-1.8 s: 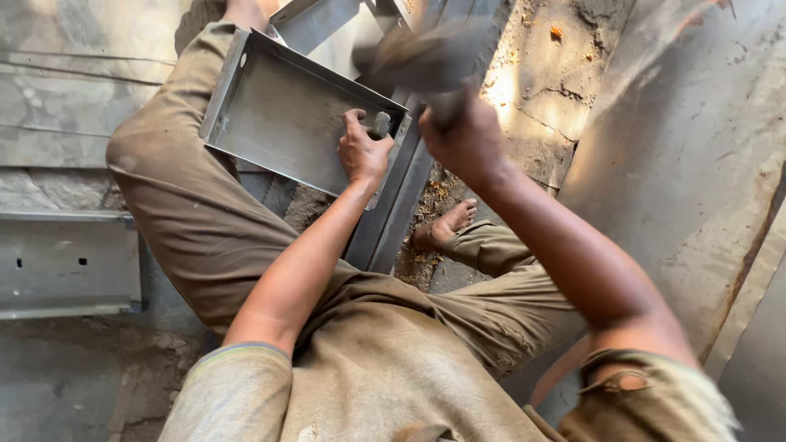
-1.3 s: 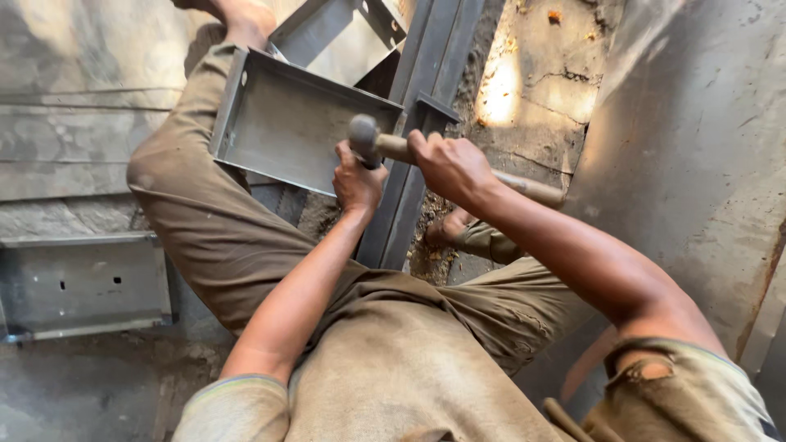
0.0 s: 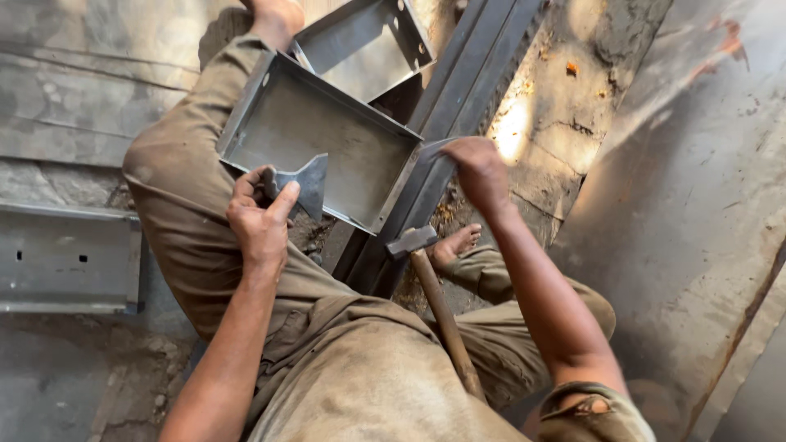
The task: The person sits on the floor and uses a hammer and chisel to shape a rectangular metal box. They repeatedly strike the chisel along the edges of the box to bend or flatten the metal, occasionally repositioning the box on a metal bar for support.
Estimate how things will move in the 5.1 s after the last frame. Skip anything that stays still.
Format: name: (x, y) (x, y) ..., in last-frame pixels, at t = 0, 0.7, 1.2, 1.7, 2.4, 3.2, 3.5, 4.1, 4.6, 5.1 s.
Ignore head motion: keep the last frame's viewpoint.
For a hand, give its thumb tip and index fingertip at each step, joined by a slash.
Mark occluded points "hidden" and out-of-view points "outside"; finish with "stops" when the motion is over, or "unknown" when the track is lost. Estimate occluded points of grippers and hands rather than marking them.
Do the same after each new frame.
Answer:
hammer with wooden handle: (437, 301) (428, 289) (456, 84) (444, 283) (436, 300) (442, 152) (395, 176) (422, 310) stops
wide flat chisel: (298, 184) (370, 146) (369, 153) (363, 159) (336, 159) (360, 189) (361, 187) (283, 217) (320, 210) (142, 164)
rectangular sheet metal box: (323, 141) (323, 141) (323, 141) (323, 141) (323, 141) (323, 141) (323, 141) (299, 140) (329, 129) (169, 61)
small flat metal bar: (434, 150) hidden hidden hidden hidden hidden hidden (358, 192) (376, 196) (504, 190)
left hand: (295, 183)/(274, 167) (380, 152)/(366, 150) (381, 157)/(366, 162) (369, 160)/(353, 157) (337, 164)/(316, 140) (363, 198)/(338, 180) (367, 197)/(338, 177) (301, 196)/(289, 205) (337, 195)/(342, 194) (155, 139)/(159, 130)
right hand: (442, 148)/(435, 151) (414, 275)/(421, 250) (412, 118)/(445, 73) (431, 288)/(440, 267) (386, 204)/(382, 197) (436, 199)/(449, 149) (410, 180)/(403, 162) (401, 233)/(415, 220) (379, 186)/(386, 168) (522, 195)/(525, 193)

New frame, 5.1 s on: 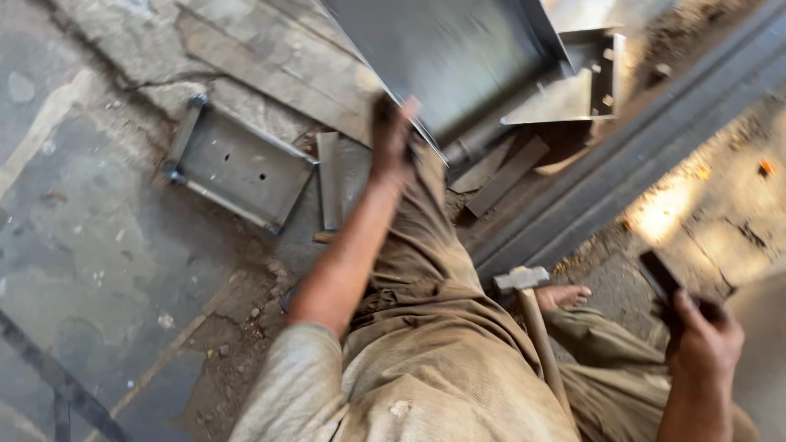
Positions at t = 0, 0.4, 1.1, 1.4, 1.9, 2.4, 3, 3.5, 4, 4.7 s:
hammer with wooden handle: (539, 334) (539, 334) (539, 334) (539, 334) (539, 334) (539, 334) (539, 334) (539, 334) (539, 334) (704, 234)
wide flat chisel: (383, 120) (282, 137) (471, 116) (465, 132) (405, 158) (425, 250) (438, 249) (477, 219) (511, 226) (513, 222)
rectangular sheet metal box: (454, 55) (286, 78) (313, 105) stops
rectangular sheet metal box: (567, 80) (567, 80) (566, 93) (553, 112) (536, 104) (519, 173) (524, 168) (525, 174) (524, 175) (546, 168)
small flat metal bar: (663, 280) (592, 291) (599, 297) (584, 303) (629, 230) (641, 207) stops
left hand: (408, 106)/(405, 101) (271, 103)/(275, 99) (485, 103)/(468, 81) (479, 122)/(470, 118) (430, 128)/(424, 110) (445, 227)/(436, 205) (445, 236)/(438, 215) (478, 216)/(479, 193) (506, 226)/(510, 209) (518, 229)/(506, 216)
right hand: (679, 294)/(681, 293) (603, 300)/(602, 298) (595, 313)/(592, 310) (582, 317)/(577, 312) (614, 242)/(616, 241) (561, 215)/(542, 212) (545, 216)/(563, 209) (552, 217)/(564, 209) (554, 224)/(568, 221) (636, 250)/(680, 240)

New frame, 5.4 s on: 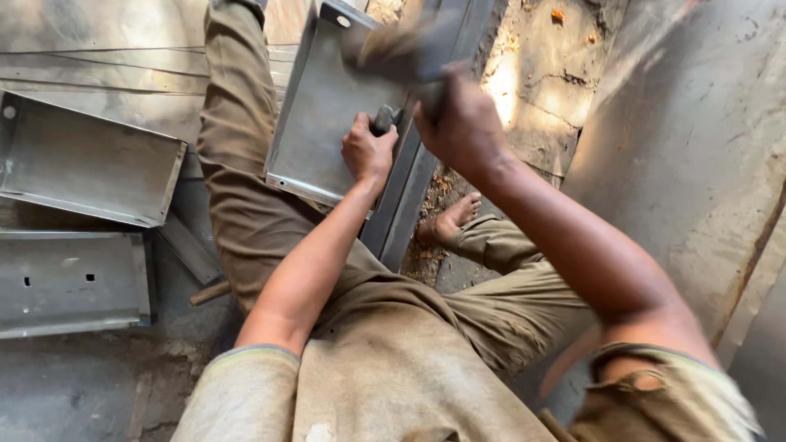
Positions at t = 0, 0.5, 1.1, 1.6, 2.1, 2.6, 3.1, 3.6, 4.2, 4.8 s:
hammer with wooden handle: (430, 86) (539, 18) outside (437, 71) (424, 153) (430, 268) (430, 268) (430, 268) (445, 249) (400, 145)
wide flat chisel: (384, 120) (396, 82) (400, 70) (382, 126) (377, 158) (343, 143) (278, 219) (281, 172) (367, 168) (363, 172)
small flat metal bar: (456, 99) (456, 99) (456, 99) (456, 99) (456, 99) (456, 99) (426, 85) hidden hidden hidden
left hand: (394, 129)/(377, 129) (403, 88)/(385, 89) (412, 81)/(393, 85) (396, 127)/(379, 130) (388, 157)/(374, 156) (351, 150)/(338, 157) (277, 219)/(269, 228) (284, 176)/(270, 176) (372, 174)/(355, 169) (372, 177)/(358, 176)
right hand: (426, 96)/(444, 64) (494, 51)/(530, 1) (458, 35)/outside (436, 99)/(451, 64) (437, 159)/(438, 147) (433, 212)/(443, 209) (446, 93)/(434, 89) (355, 171)/(356, 174) (428, 262)/(440, 228) (422, 163)/(426, 160)

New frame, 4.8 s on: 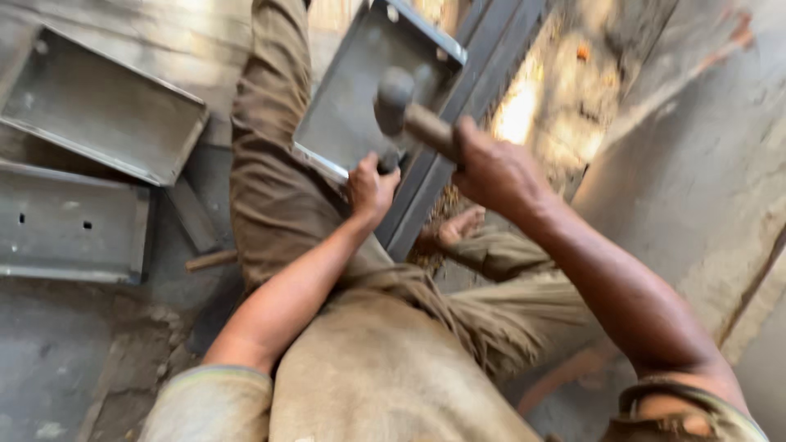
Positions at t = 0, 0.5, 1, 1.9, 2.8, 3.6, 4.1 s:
hammer with wooden handle: (442, 138) (463, 241) (439, 280) (439, 280) (439, 280) outside outside
wide flat chisel: (389, 162) (384, 162) (351, 132) (358, 113) (371, 103) (426, 80) (427, 81)
small flat metal bar: hidden hidden hidden (391, 168) (435, 84) hidden hidden
left hand: (397, 168)/(383, 165) (392, 162)/(377, 164) (359, 136)/(341, 146) (364, 112)/(350, 122) (379, 102)/(366, 103) (437, 89)/(422, 90) (438, 93)/(423, 89)
right hand: (457, 159)/(460, 158) (453, 253)/(465, 229) (396, 155)/(399, 146) (397, 141)/(394, 136) (442, 77)/(442, 73) (571, 50)/(604, 28) (507, 23)/outside

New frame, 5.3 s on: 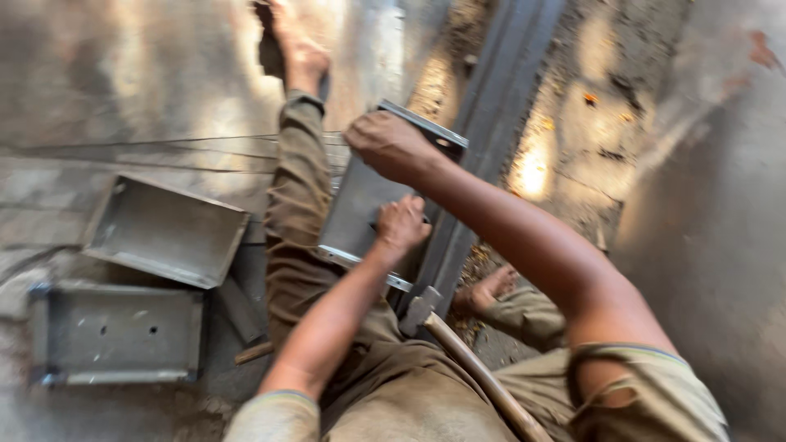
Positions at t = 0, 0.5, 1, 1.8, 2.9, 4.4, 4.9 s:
hammer with wooden handle: (464, 356) (464, 356) (464, 356) (464, 356) (488, 251) (464, 170) (619, 112)
wide flat chisel: (395, 225) (362, 304) (342, 204) (395, 183) (411, 225) (424, 176) (433, 153)
rectangular sheet metal box: (391, 196) (409, 116) (413, 174) (405, 174) (398, 179) stops
small flat metal bar: hidden (393, 278) (387, 177) (429, 183) (398, 178) stops
left hand: (426, 223)/(416, 208) (374, 293)/(372, 279) (357, 183)/(356, 175) (407, 175)/(392, 167) (414, 233)/(392, 212) (435, 185)/(419, 177) (442, 158)/(425, 154)
right hand: (367, 159)/(358, 139) (464, 78)/(470, 81) (444, 206)/(454, 206) (433, 195)/(459, 194) (496, 269)/(507, 255) (488, 177)/(486, 163) (566, 98)/(608, 69)

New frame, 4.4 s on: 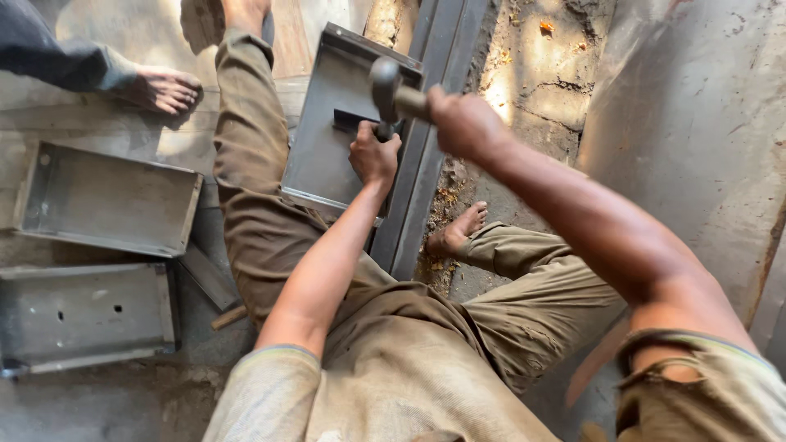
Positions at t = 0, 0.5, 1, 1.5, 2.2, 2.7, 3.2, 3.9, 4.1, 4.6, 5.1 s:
hammer with wooden handle: (421, 107) outside (458, 87) (450, 270) (479, 228) outside (505, 207) (480, 265) (471, 275) (471, 275) (468, 251)
wide flat chisel: (384, 131) (390, 106) (392, 101) (356, 155) (384, 123) (392, 103) (399, 143) (358, 178) (366, 183) (367, 183) (359, 181)
small flat metal bar: (351, 120) (351, 120) (351, 120) (363, 133) hidden hidden hidden (380, 191) stops
left hand: (397, 139)/(380, 133) (401, 111)/(383, 108) (400, 109)/(384, 104) (358, 129)/(337, 131) (381, 111)/(369, 104) (401, 107)/(387, 113) (403, 127)/(400, 123) (365, 175)/(360, 158) (380, 180)/(361, 154) (370, 186)/(371, 147) (365, 173)/(348, 164)
right hand: (448, 119)/(445, 104) outside (469, 140)/(470, 117) (432, 276)/(432, 260) (457, 234)/(465, 214) (440, 40)/(446, 32) (478, 224)/(485, 194) (457, 270)/(462, 241) (450, 277)/(456, 251) (449, 274)/(453, 249) (447, 257)/(458, 227)

